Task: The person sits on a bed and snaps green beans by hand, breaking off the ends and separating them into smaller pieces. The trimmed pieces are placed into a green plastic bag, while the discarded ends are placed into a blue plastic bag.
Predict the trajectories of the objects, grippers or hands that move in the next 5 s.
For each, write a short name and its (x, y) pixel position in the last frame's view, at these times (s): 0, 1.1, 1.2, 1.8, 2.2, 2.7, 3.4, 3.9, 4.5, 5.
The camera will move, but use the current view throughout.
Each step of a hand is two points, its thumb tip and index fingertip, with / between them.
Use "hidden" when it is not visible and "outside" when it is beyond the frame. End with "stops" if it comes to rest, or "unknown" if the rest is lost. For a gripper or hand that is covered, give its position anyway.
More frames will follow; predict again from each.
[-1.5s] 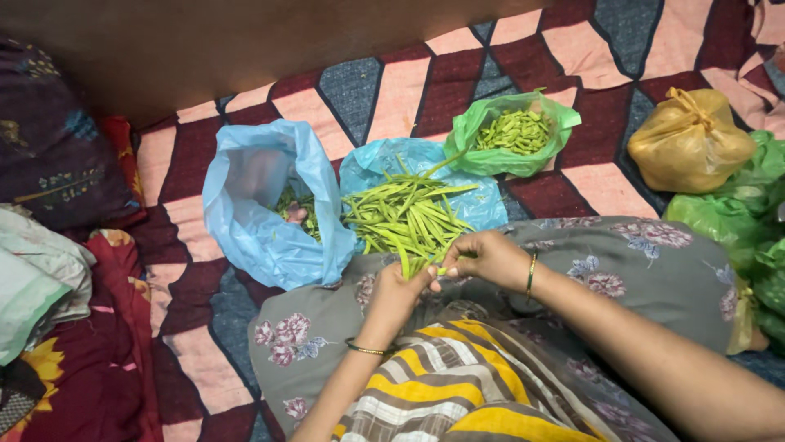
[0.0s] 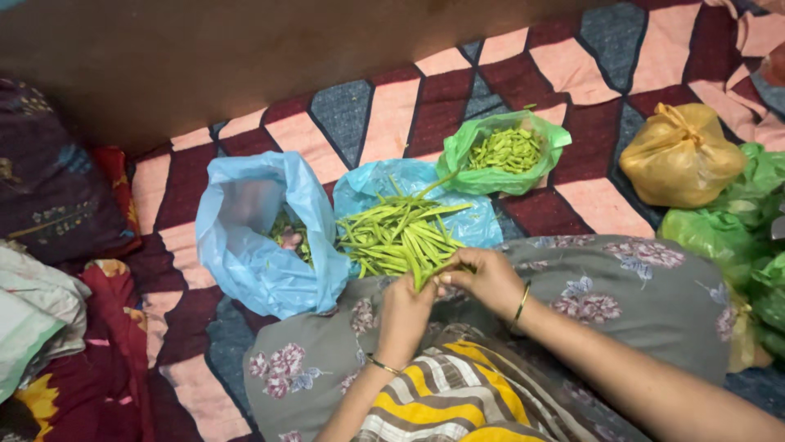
bunch of green beans: (420, 281) (414, 316) (411, 320) (270, 285) (294, 281) (387, 297) (395, 297) (400, 299) stops
left hand: (434, 279)/(435, 278) (436, 288)/(434, 302) (431, 284)/(433, 298) (277, 247)/(286, 255) (311, 243)/(312, 243) (410, 289)/(409, 291) (409, 294)/(393, 289) (418, 301)/(407, 299) stops
right hand: (444, 278)/(444, 273) (449, 302)/(452, 293) (448, 293)/(451, 285) (478, 186)/(471, 177) (518, 152)/(521, 148) (432, 284)/(425, 275) (444, 304)/(438, 301) (445, 289)/(431, 293) (448, 305)/(440, 308) (444, 303)/(436, 290)

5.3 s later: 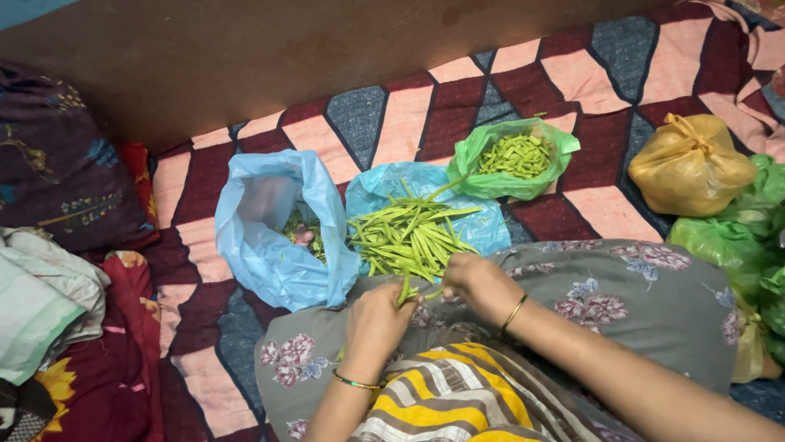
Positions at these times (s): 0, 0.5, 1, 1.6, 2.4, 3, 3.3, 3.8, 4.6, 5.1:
bunch of green beans: (407, 293) (413, 293) (425, 298) (414, 291) (436, 296) (393, 288) (407, 293) (417, 295) (435, 286) (435, 289)
left hand: (420, 299)/(410, 295) (428, 299)/(417, 293) (445, 308)/(427, 311) (427, 292)/(414, 291) (451, 305)/(435, 297) (421, 279)/(414, 269) (433, 296)/(432, 301) (435, 298)/(422, 282) (441, 291)/(435, 288) (437, 292)/(429, 289)
right hand: (452, 290)/(450, 289) (445, 283)/(435, 286) (472, 247)/(471, 241) (444, 290)/(445, 285) (447, 285)/(441, 288) (498, 172)/(492, 171) (477, 202)/(464, 182) (453, 275)/(448, 266) (462, 248)/(450, 248) (463, 282)/(455, 277)

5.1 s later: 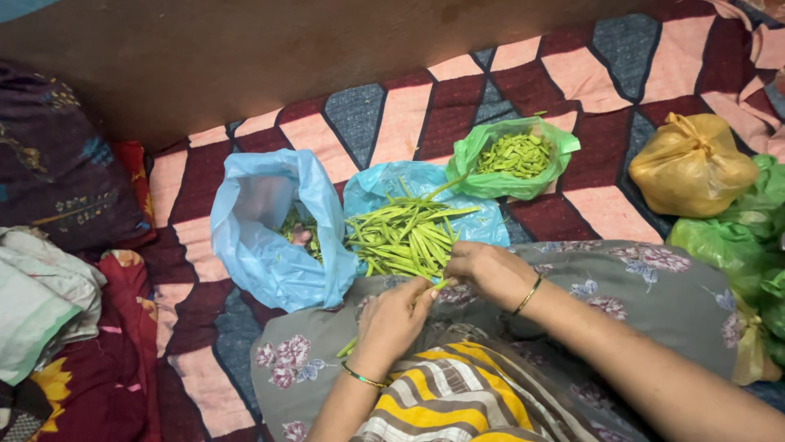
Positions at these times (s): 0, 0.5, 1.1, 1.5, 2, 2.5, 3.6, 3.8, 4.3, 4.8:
bunch of green beans: (433, 290) (441, 290) (437, 287) (446, 287) (415, 302) (405, 306) (443, 292) (402, 315) (430, 287) (409, 305)
left hand: (435, 293)/(426, 289) (445, 295)/(442, 294) (442, 290)/(437, 289) (450, 292)/(445, 290) (453, 298)/(452, 291) (456, 297)/(447, 297) (459, 282)/(446, 302) (466, 290)/(452, 294) (435, 264)/(442, 275) (386, 245)/(430, 265)
right hand: (460, 283)/(453, 278) (466, 256)/(457, 259) (461, 278)/(455, 273) (496, 225)/(488, 221) (457, 283)/(460, 282) (458, 270)/(458, 282) (472, 218)/(470, 235) (459, 259)/(455, 267) (475, 236)/(471, 238) (448, 234)/(443, 212)

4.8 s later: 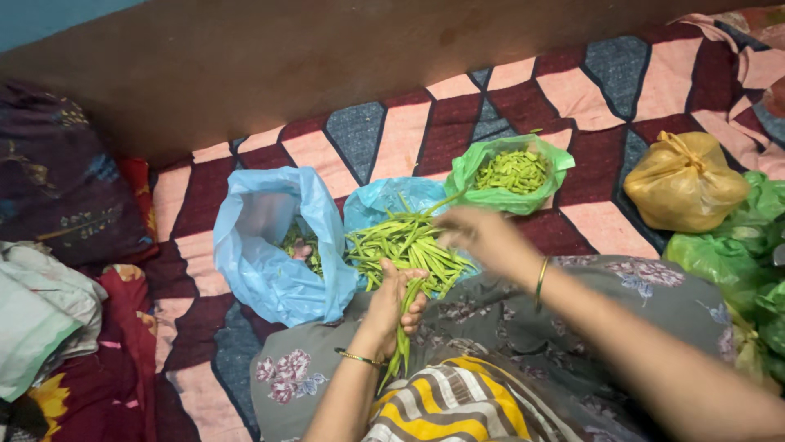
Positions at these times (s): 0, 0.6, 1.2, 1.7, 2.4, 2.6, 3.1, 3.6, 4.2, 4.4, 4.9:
bunch of green beans: (406, 317) (423, 296) (412, 307) (438, 292) (440, 288) (441, 281) (414, 273) (441, 285) (430, 290) (453, 290) (440, 297)
left hand: (383, 258)/(427, 277) (442, 296)/(438, 308) (436, 298)/(426, 303) (445, 292)/(435, 302) (446, 294)/(433, 298) (440, 290)/(431, 288) (433, 286)/(425, 275) (452, 296)/(437, 303) (445, 301)/(439, 306) (468, 303)/(464, 307) (453, 303)/(456, 315)
right hand: (445, 246)/(439, 224) (447, 279)/(448, 267) (457, 295)/(453, 284) (454, 284)/(450, 295) (461, 283)/(461, 277) (472, 269)/(468, 262) (482, 274)/(474, 269) (502, 237)/(501, 240) (461, 288)/(460, 281) (482, 262)/(477, 253) (460, 296)/(456, 294)

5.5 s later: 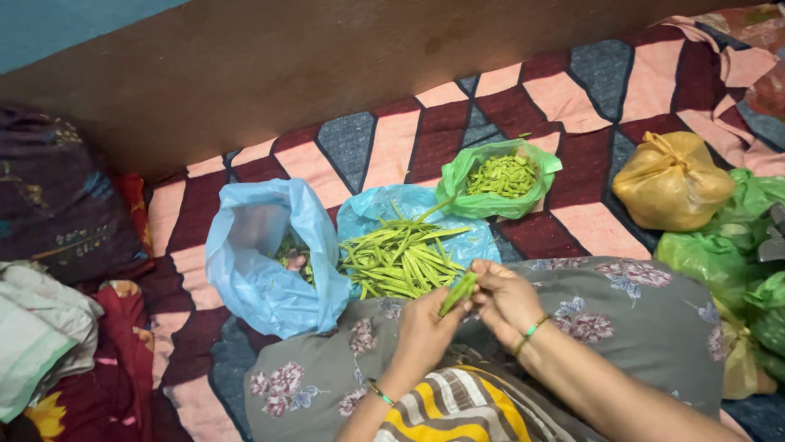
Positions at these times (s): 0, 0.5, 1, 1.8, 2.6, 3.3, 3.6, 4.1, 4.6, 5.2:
bunch of green beans: (454, 296) (450, 300) (443, 298) (443, 316) (411, 291) (418, 295) (430, 297) (433, 301) (438, 293) (429, 301)
left hand: (465, 304)/(454, 310) (460, 314)/(451, 312) (451, 308)/(444, 304) (448, 323)/(443, 311) (422, 292)/(432, 300) (432, 305)/(428, 293) (438, 303)/(437, 315) (443, 311)/(437, 310) (447, 298)/(433, 303) (435, 305)/(423, 309)
right hand: (472, 275)/(470, 276) (470, 277)/(467, 274) (454, 304)/(449, 297) (456, 287)/(453, 296) (484, 202)/(480, 187) (466, 286)/(456, 277) (500, 229)/(491, 235) (457, 298)/(451, 295) (471, 260)/(466, 256) (456, 301)/(455, 289)

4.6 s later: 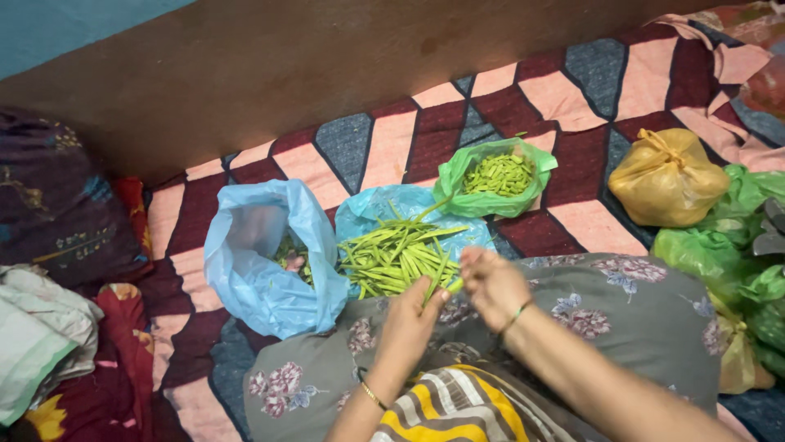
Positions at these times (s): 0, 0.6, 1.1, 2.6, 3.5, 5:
bunch of green beans: (435, 290) (427, 298) (430, 303) (428, 292) (385, 280) (241, 248)
left hand: (444, 294)/(431, 299) (433, 301)/(421, 306) (437, 307)/(433, 314) (429, 304)/(428, 300) (386, 283)/(393, 273) (253, 256)/(229, 234)
right hand: (468, 257)/(464, 253) (453, 297)/(452, 285) (490, 225)/(484, 227) (446, 289)/(441, 283) (511, 178)/(507, 183) (416, 271)/(415, 259)

